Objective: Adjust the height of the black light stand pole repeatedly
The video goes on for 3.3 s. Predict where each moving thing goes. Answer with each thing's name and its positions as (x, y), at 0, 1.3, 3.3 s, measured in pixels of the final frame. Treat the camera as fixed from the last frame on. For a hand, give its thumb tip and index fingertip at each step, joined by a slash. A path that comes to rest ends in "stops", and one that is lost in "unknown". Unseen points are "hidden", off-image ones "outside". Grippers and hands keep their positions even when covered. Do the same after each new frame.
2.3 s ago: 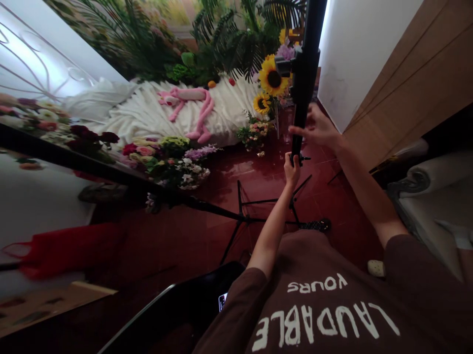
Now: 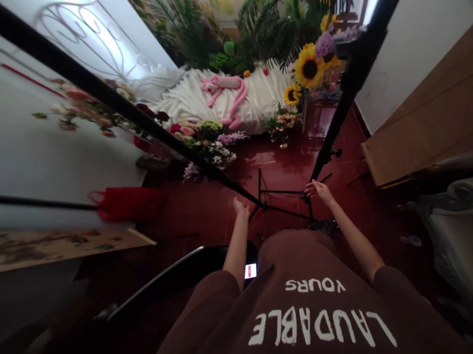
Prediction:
black light stand: (211, 170) (200, 170) (197, 174)
right hand: (310, 178)/(308, 187) (212, 182)/(212, 168) (227, 187)/(235, 185)

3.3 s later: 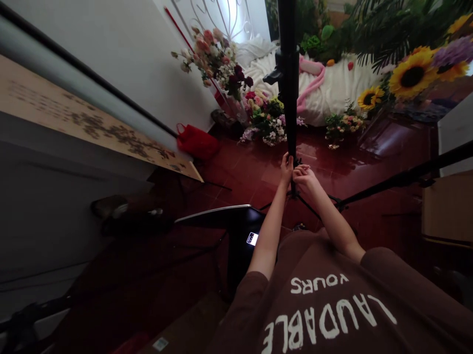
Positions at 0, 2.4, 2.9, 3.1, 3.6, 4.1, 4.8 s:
black light stand: (412, 175) (440, 166) (427, 167) stops
left hand: (292, 153)/(292, 151) (432, 179)/(420, 173) (426, 178)/(418, 169) (429, 180)/(419, 170) (427, 181)/(416, 170) (427, 180)/(417, 169) (420, 180)/(412, 170)
right hand: (296, 167)/(305, 168) outside (431, 146)/(450, 133) (428, 174)/(438, 161) (430, 174)/(429, 173) (428, 175)/(425, 176) (442, 178)/(421, 187)

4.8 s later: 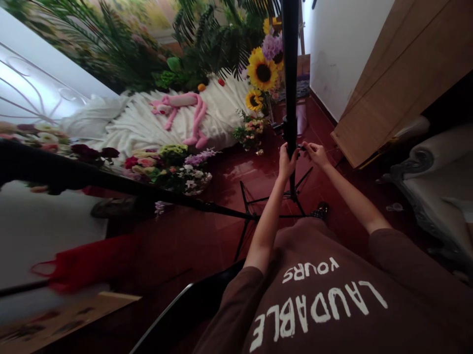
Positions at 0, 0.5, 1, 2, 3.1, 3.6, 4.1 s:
black light stand: (290, 137) (289, 148) stops
black light stand: (174, 198) (174, 198) (175, 199) (157, 210) (179, 205) stops
left hand: (297, 150)/(292, 144) (202, 219)/(209, 216) (183, 207)/(196, 201) (181, 206)/(194, 200) (175, 206)/(191, 197) (178, 204)/(191, 197) (236, 203)/(240, 201)
right hand: (304, 141)/(305, 152) (268, 174)/(271, 184) (210, 202)/(214, 210) (42, 178)/outside (204, 211)/(214, 209) (208, 208)/(211, 205) (239, 197)/(233, 196)

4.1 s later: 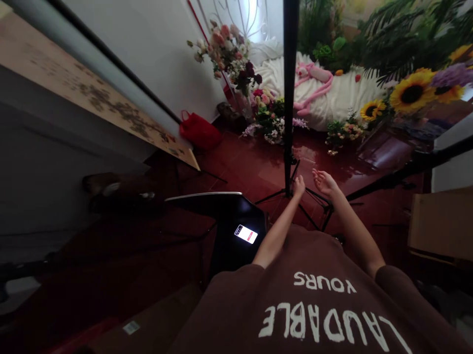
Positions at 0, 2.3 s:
black light stand: (399, 175) (448, 167)
right hand: (318, 174)/(315, 170) outside/(465, 131)

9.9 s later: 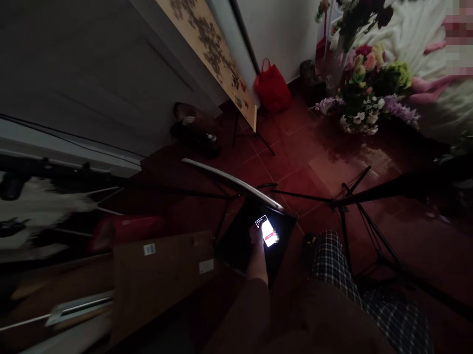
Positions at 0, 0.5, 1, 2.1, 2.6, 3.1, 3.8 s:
black light stand: (436, 293) (436, 293) (436, 293) outside outside hidden hidden

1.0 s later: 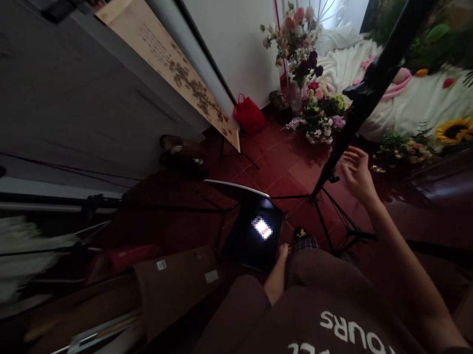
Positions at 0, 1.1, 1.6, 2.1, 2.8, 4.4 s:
black light stand: (436, 250) outside outside outside outside outside
left hand: (299, 234)/(299, 233) outside outside outside outside (331, 178)/(329, 177)
right hand: (340, 165)/(347, 151) outside unknown

